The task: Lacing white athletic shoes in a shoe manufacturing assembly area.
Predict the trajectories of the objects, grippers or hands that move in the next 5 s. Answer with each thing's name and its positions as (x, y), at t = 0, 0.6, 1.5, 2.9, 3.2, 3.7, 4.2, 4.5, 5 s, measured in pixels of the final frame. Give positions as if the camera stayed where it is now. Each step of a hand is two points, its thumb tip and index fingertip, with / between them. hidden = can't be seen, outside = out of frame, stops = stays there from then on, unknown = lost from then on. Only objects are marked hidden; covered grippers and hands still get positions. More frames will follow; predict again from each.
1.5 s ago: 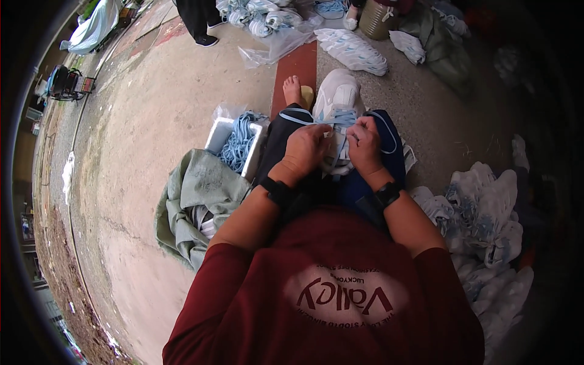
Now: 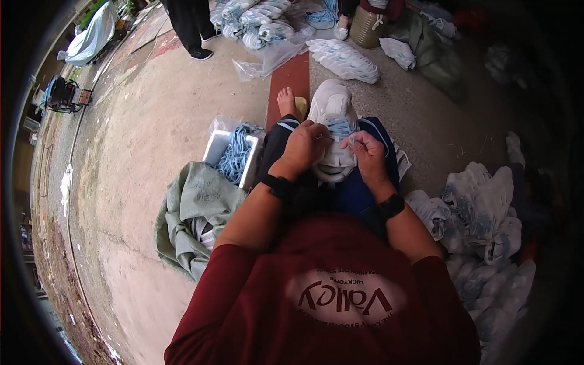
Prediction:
left hand: (327, 140)/(326, 134) (304, 143)/(300, 136) (266, 146)/(264, 141) (318, 125)/(314, 126) (323, 127)/(326, 129) (312, 126)/(317, 119) (314, 128)/(317, 118) (312, 132)/(316, 121) (325, 147)/(323, 136)
right hand: (349, 141)/(347, 143) (399, 147)/(398, 154) (396, 149)/(397, 145) (352, 135)/(355, 141) (352, 138)/(357, 145) (355, 138)/(358, 143) (356, 139)/(358, 144) (361, 137)/(364, 140) (410, 150)/(415, 149)

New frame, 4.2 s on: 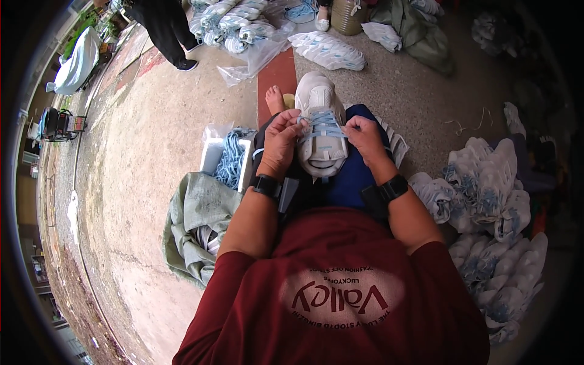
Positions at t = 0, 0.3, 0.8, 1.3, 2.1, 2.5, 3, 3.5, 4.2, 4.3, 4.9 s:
left hand: (298, 124)/(299, 112) (296, 128)/(298, 116) (312, 141)/(309, 130) (278, 154)/(270, 157) (313, 145)/(305, 130) (302, 142)/(304, 129) (315, 137)/(315, 131) (314, 135)/(315, 130) (317, 137)/(316, 133) (319, 135)/(316, 133) (305, 135)/(304, 137)
right hand: (343, 129)/(346, 133) (348, 126)/(351, 128) (400, 131)/(406, 130) (391, 139)/(394, 141) (339, 137)/(335, 126) (345, 135)/(340, 123) (334, 131)/(336, 128) (338, 127)/(342, 131) (339, 127)/(341, 126) (341, 123)/(341, 121) (358, 135)/(354, 133)

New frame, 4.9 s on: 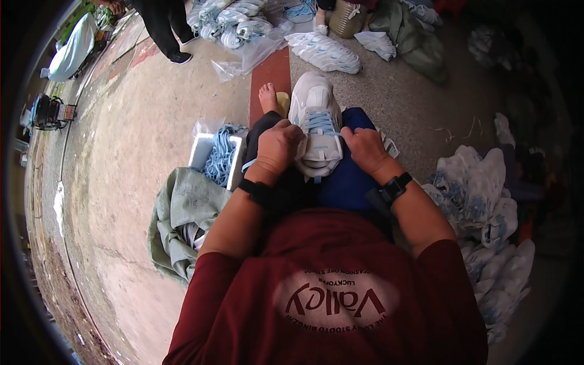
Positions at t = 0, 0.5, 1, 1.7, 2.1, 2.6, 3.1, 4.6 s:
left hand: (300, 135)/(299, 137) (289, 138)/(293, 136) (201, 177)/(201, 175) (198, 200)/(196, 207) (298, 148)/(295, 148) (292, 135)/(288, 139) (316, 143)/(313, 142) (297, 129)/(295, 131)
right hand: (352, 138)/(349, 136) (359, 138)/(355, 136) (429, 159)/(429, 157) (433, 189)/(436, 192) (342, 133)/(346, 134) (330, 131)/(336, 133) (331, 138)/(331, 134) (316, 143)/(312, 132)

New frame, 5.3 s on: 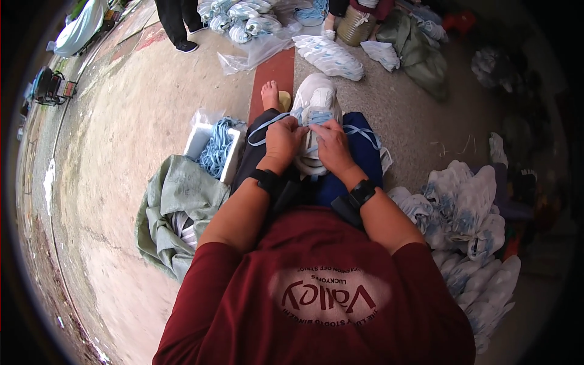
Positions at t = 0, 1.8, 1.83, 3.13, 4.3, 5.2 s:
left hand: (305, 130)/(299, 129) (269, 139)/(265, 139) (248, 138)/(244, 139) (301, 131)/(301, 127) (294, 139)/(289, 133) (186, 143)/(186, 142)
right hand: (321, 136)/(314, 129) (401, 165)/(400, 166) (418, 167)/(417, 167) (338, 129)/(336, 127) (365, 139)/(367, 135) (445, 166)/(445, 168)

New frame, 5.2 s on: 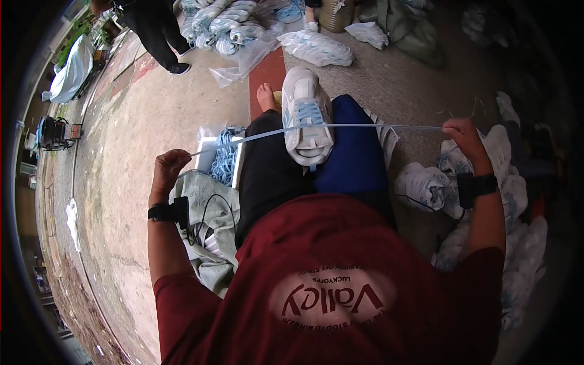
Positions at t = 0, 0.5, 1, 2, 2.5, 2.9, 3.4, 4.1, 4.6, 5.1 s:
left hand: (189, 158)/(189, 157) (171, 193)/(170, 196) (292, 149)/(289, 152) (293, 128)/(288, 134) (297, 126)/(293, 132) (300, 128)/(293, 131) (299, 134)/(294, 131) (307, 130)/(305, 129) (321, 130)/(319, 130) (212, 181)/(210, 180)
right hand: (445, 130)/(446, 133) (469, 134)/(471, 135) (336, 126)/(339, 126) (329, 119)/(331, 121) (330, 129)/(332, 127) (334, 125)/(335, 126) (305, 133)/(305, 133) (358, 146)/(358, 148) (345, 139)/(346, 143) (418, 130)/(418, 132)

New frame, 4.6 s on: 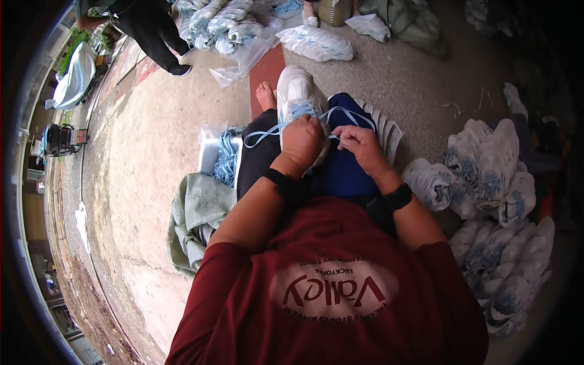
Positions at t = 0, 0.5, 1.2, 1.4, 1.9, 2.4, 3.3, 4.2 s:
left hand: (317, 130)/(315, 130) (211, 185)/(209, 184) (209, 184)/(214, 180) (232, 181)/(233, 182) (311, 142)/(311, 142) (310, 142)/(310, 139) (320, 133)/(317, 133) (284, 132)/(284, 138)
right hand: (341, 140)/(342, 144) (420, 127)/(420, 128) (421, 141)/(420, 141) (410, 124)/(413, 127) (328, 126)/(331, 129) (327, 127)/(331, 128) (332, 135)/(328, 132) (302, 142)/(299, 143)

